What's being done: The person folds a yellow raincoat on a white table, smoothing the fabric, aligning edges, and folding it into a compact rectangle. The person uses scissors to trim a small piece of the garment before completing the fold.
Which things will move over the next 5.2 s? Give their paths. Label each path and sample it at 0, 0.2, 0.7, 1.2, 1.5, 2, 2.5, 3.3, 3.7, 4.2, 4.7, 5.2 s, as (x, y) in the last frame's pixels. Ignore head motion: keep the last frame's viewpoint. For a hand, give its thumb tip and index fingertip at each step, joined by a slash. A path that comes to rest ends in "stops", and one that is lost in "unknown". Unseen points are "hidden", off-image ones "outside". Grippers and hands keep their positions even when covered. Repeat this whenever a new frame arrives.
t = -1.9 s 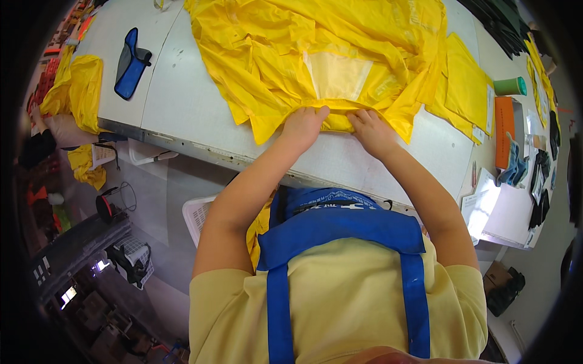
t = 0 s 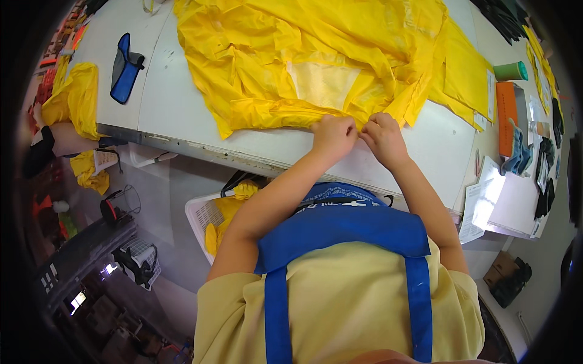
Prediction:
yellow raincoat: (310, 56) (307, 57) (315, 50) (318, 54) (320, 53) (330, 65) (317, 58) (330, 71) (330, 79) (330, 91) (334, 88) (316, 87)
left hand: (354, 129)/(350, 130) (309, 111)/(305, 113) (358, 141)/(356, 133) (324, 140)/(328, 135) (327, 155)/(333, 145) (400, 140)/(399, 119) (387, 180)/(396, 159) (308, 116)/(300, 104) (299, 90)/(301, 77) (293, 120)/(307, 104) (277, 124)/(290, 102) (269, 102)/(271, 83)
right hand: (366, 134)/(369, 130) (377, 130)/(381, 127) (405, 122)/(416, 113) (432, 78)/(431, 80) (428, 72)/(426, 71) (428, 104)/(420, 90) (441, 69)/(436, 62) (357, 154)/(334, 144) (368, 157)/(353, 139) (380, 113)/(370, 104) (393, 156)/(390, 151) (337, 147)/(335, 129)

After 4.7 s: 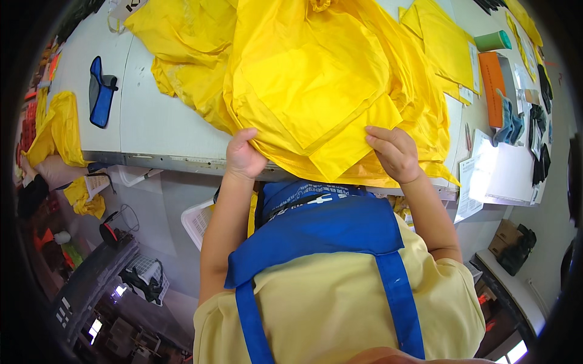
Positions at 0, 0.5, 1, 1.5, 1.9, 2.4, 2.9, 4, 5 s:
yellow raincoat: (305, 82) (283, 85) (263, 81) (268, 70) (247, 72) (212, 96) (233, 102) (232, 118) (237, 111)
left hand: (251, 128)/(262, 102) (238, 107)/(238, 87) (211, 123)/(205, 118) (210, 96)/(207, 91) (194, 91)/(209, 75) (132, 144)/(117, 125) (230, 159)/(225, 139) (236, 168)/(232, 167) (270, 170)/(265, 167)
right hand: (377, 143)/(373, 139) (314, 144)/(309, 126) (274, 87)/(268, 86) (237, 123)/(248, 91) (279, 109)/(279, 111) (375, 60)/(372, 46) (247, 166)/(258, 148) (281, 157)/(260, 139) (283, 154)/(280, 131)

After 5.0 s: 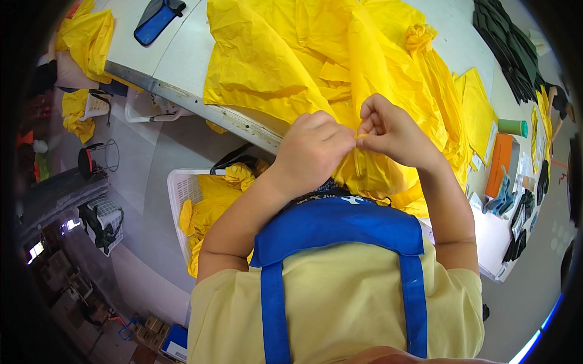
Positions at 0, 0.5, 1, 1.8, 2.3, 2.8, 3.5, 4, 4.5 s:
yellow raincoat: (342, 86) (373, 86) (377, 112) (378, 94) (377, 102) (368, 98) (383, 93) (399, 100) (383, 94)
left hand: (345, 147)/(346, 143) (345, 148)/(330, 131) (182, 46)/(211, 37) outside outside (303, 24)/outside outside outside outside
right hand: (361, 140)/(365, 121) (372, 132)/(380, 111) (479, 164)/(476, 161) (408, 199)/(406, 192) (385, 201)/(399, 195) (409, 229)/(406, 222) (397, 115)/(396, 125) (422, 172)/(416, 171) (385, 170)/(388, 167)

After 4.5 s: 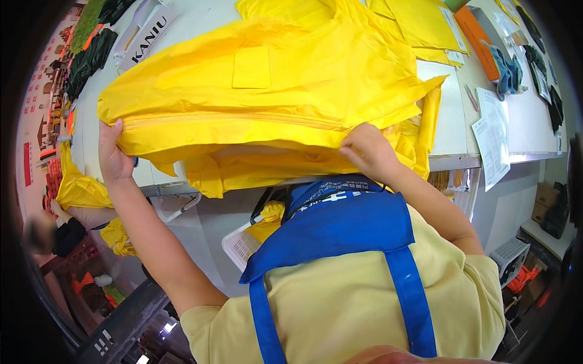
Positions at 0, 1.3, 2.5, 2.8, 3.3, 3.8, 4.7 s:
yellow raincoat: (278, 91) (291, 90) (289, 97) (289, 96) (292, 99) (303, 95) (307, 98)
left hand: (120, 120)/(117, 99) (334, 124)/(330, 109) (325, 120)/(319, 114) (308, 133)/(308, 122) (277, 144)/(283, 133) (258, 118)/(254, 115) (347, 144)/(350, 138)
right hand: (347, 141)/(351, 136) (347, 114)/(353, 119) (343, 130)/(347, 122) (327, 127)/(332, 120) (362, 129)/(366, 131) (412, 136)/(415, 139) (419, 138)/(419, 130)

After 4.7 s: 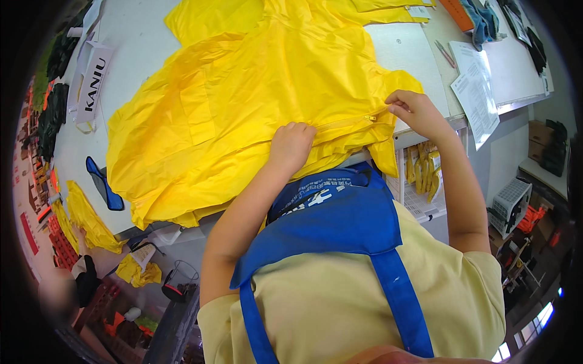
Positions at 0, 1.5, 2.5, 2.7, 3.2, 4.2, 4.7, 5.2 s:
yellow raincoat: (255, 105) (304, 87) (306, 91) (303, 93) (303, 99) (288, 100) (279, 102) (280, 100)
small pink-handled scissors: (445, 54) (444, 53) (418, 146) (412, 135) (418, 132) (435, 86) stops
left hand: (312, 141)/(313, 133) (384, 134)/(385, 129) (381, 124)/(383, 123) (380, 126)/(380, 119) (383, 119)/(375, 107) (358, 127)/(361, 112) (360, 127)/(357, 122) (363, 128)/(359, 123)
right hand: (390, 118)/(389, 107) (444, 59)/(446, 52) (408, 130)/(400, 125) (406, 135)/(406, 125) (416, 139)/(423, 123) (410, 112)/(410, 103) (374, 116)/(379, 122) (394, 118)/(387, 128)

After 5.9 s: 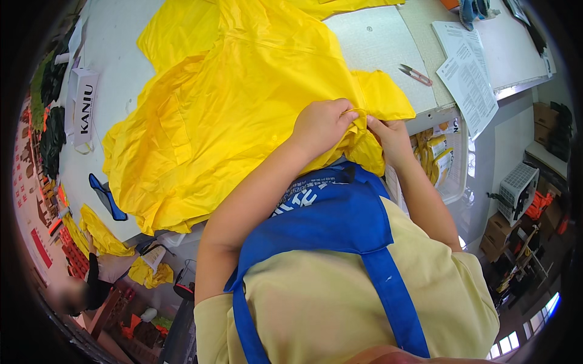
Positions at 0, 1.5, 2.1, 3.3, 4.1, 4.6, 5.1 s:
yellow raincoat: (246, 109) (244, 110) (234, 125) (206, 141) (197, 153) (197, 160) (177, 179)
left hand: (357, 118)/(351, 117) (305, 133)/(300, 131) (261, 145)/(257, 142) (197, 204)/(192, 200) (185, 205)/(189, 198) (188, 208)/(187, 202) (183, 206)/(180, 200)
right hand: (367, 117)/(362, 106) (376, 105)/(372, 98) (297, 126)/(298, 121) (292, 90)/(292, 83) (231, 161)/(231, 157) (233, 158)/(234, 152) (207, 225)/(201, 225)

